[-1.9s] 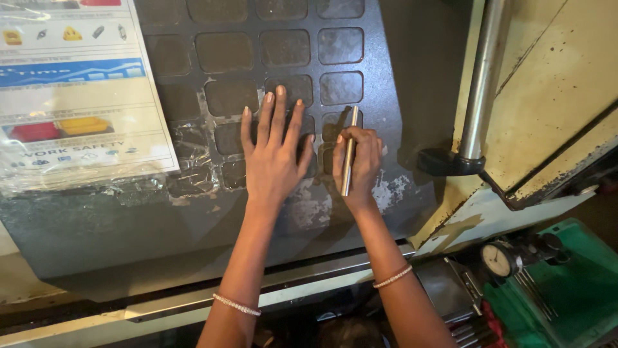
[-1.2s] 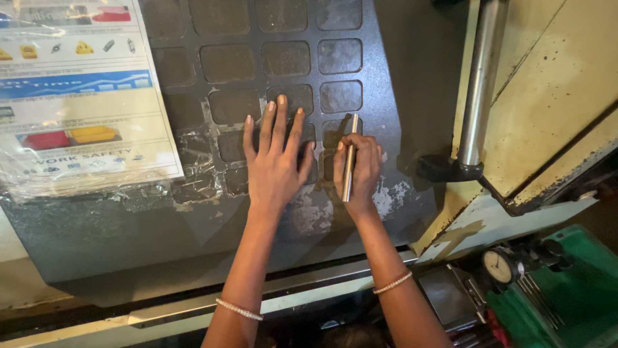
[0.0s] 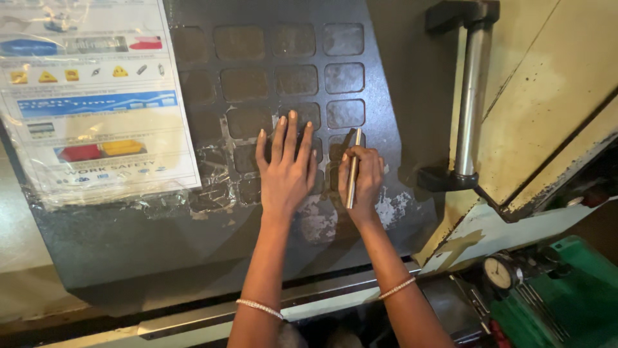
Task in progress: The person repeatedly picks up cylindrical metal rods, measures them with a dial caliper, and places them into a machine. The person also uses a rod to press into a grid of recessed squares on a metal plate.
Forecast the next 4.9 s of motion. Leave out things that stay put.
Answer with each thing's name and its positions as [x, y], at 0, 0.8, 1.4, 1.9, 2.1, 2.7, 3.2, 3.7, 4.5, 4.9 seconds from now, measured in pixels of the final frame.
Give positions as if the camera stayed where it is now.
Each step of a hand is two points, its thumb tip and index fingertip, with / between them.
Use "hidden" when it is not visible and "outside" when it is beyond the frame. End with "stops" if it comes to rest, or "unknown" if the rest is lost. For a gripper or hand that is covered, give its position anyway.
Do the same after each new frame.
steel rod: [354, 168] [391, 171] [474, 175] [474, 176] [469, 179] [443, 196] [370, 216] [301, 190] [228, 156] [243, 160]
steel rod: hidden hidden hidden hidden hidden hidden hidden [209, 127] [211, 141] [234, 141]
gray sliding machine door with grid window and bar handle: [299, 117] [299, 117] [299, 117] [304, 120] [296, 121] [255, 126] [88, 119] outside outside outside
left hand: [312, 152]/[308, 124] [312, 154]/[307, 125] [314, 155]/[310, 127] [328, 159]/[323, 122] [382, 155]/[384, 116] [437, 142]/[423, 136] [295, 146]/[288, 138] [154, 138]/[139, 129] [112, 145]/[90, 148] [117, 142]/[100, 149]
right hand: [347, 156]/[351, 151] [381, 158]/[387, 151] [475, 149]/[487, 130] [471, 151]/[483, 133] [467, 153]/[470, 138] [437, 177]/[455, 170] [368, 196]/[366, 193] [308, 167]/[290, 184] [221, 142]/[217, 150] [267, 126]/[255, 129]

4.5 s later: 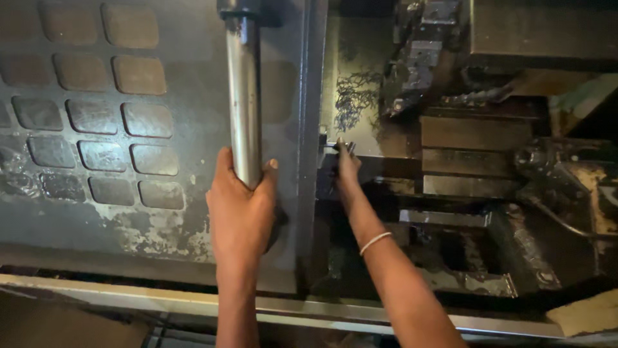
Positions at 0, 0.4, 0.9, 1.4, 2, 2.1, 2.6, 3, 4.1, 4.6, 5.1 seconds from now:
steel rod: [346, 159] [359, 165] [336, 162] [336, 145] [335, 140] [335, 139] [337, 141] [333, 145] [315, 145] hidden hidden
steel rod: [334, 144] [356, 146] [341, 147] [350, 146] [355, 159] [355, 157] [353, 159] [351, 163] [406, 268] [415, 298] [504, 340]
gray sliding machine door with grid window and bar handle: [93, 116] [93, 116] [93, 116] [93, 116] [93, 116] [93, 116] [93, 116] [93, 116] [37, 113] [116, 119] [281, 133]
left hand: [270, 161]/[250, 159] [273, 158]/[256, 161] [276, 155]/[257, 162] [279, 151]/[260, 154] [274, 148]/[257, 156] [273, 148]/[257, 157] [273, 151]/[256, 157] [274, 153]/[258, 161] [206, 163]/[194, 186] [289, 162]/[274, 180] [491, 187]/[471, 194]
right hand: [341, 144]/[334, 150] [392, 132]/[376, 133] [355, 137]/[345, 141] [344, 141]/[352, 143] [344, 140]/[348, 140] [344, 141]/[349, 140] [343, 141]/[347, 141] [341, 146]/[347, 144] [379, 221]/[379, 218] [383, 241]/[382, 237] [469, 267]/[466, 268]

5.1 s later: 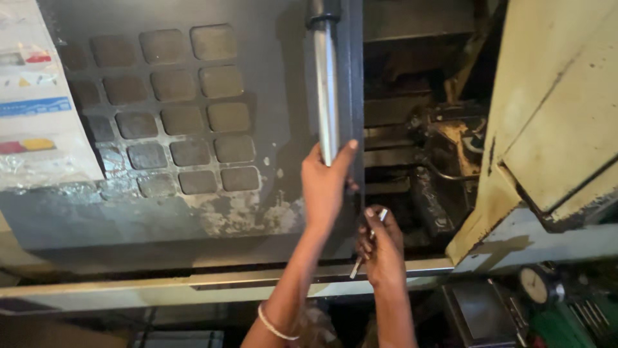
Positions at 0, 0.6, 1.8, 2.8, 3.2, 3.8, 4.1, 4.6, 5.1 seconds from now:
steel rod: [369, 244] [534, 265] outside outside outside outside outside [535, 318] [522, 327]
gray sliding machine door with grid window and bar handle: [182, 120] [305, 128] [333, 120] [321, 121] stops
left hand: [352, 142]/[348, 151] [494, 143]/[477, 156] [551, 140]/[526, 147] [541, 144]/[510, 142] [539, 151]/[513, 141] [538, 158]/[517, 146] [534, 162]/[511, 147] [544, 183]/[510, 168] [538, 186]/[508, 165]
right hand: [371, 213]/[371, 215] [518, 234]/[539, 241] outside outside outside outside outside [514, 317]/[508, 302] [506, 325]/[505, 313]

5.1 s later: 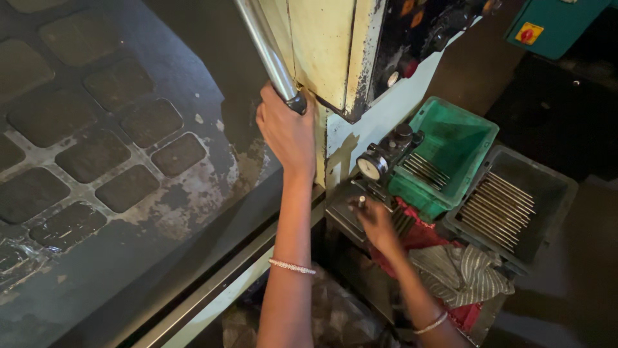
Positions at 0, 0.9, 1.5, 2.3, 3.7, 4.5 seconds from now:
steel rod: [362, 204] [366, 199] [365, 194] [365, 193] [372, 195] [326, 272]
left hand: [306, 92]/[277, 85] [308, 93]/[279, 85] [307, 93]/[277, 85] [309, 95]/[277, 86] [313, 102]/[280, 88] [304, 268]/[320, 262]
right hand: [354, 209]/[349, 201] [357, 210]/[359, 204] [358, 203]/[360, 197] [360, 197]/[362, 192] [382, 203]/[383, 194] [323, 277]/[334, 270]

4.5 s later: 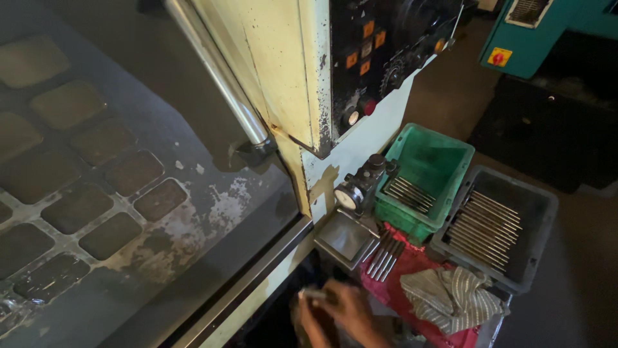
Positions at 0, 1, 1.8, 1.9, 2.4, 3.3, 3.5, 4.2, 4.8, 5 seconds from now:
steel rod: [319, 296] [334, 259] [325, 275] [327, 276] [336, 280] [333, 286] [335, 286] [322, 292] [319, 305] [376, 283]
small flat metal snap gauge: hidden [325, 278] [319, 281] [321, 282] [320, 288] [320, 294] [321, 294] [318, 296] [316, 305] [285, 315]
left hand: [297, 293]/[314, 286] [304, 269]/[319, 266] [300, 270]/[315, 276] [302, 270]/[317, 277] [300, 270]/[314, 280] [302, 278]/[315, 289] [304, 279]/[318, 287] [298, 284]/[313, 289] [298, 292]/[313, 292] [264, 285]/[281, 284]
right hand: [315, 302]/[326, 294] [351, 264]/[339, 266] [342, 279]/[337, 266] [343, 280]/[337, 270] [350, 287]/[339, 280] [351, 293]/[341, 289] [356, 289]/[350, 278] [336, 300]/[329, 290] [326, 327]/[315, 303] [349, 296]/[353, 292]

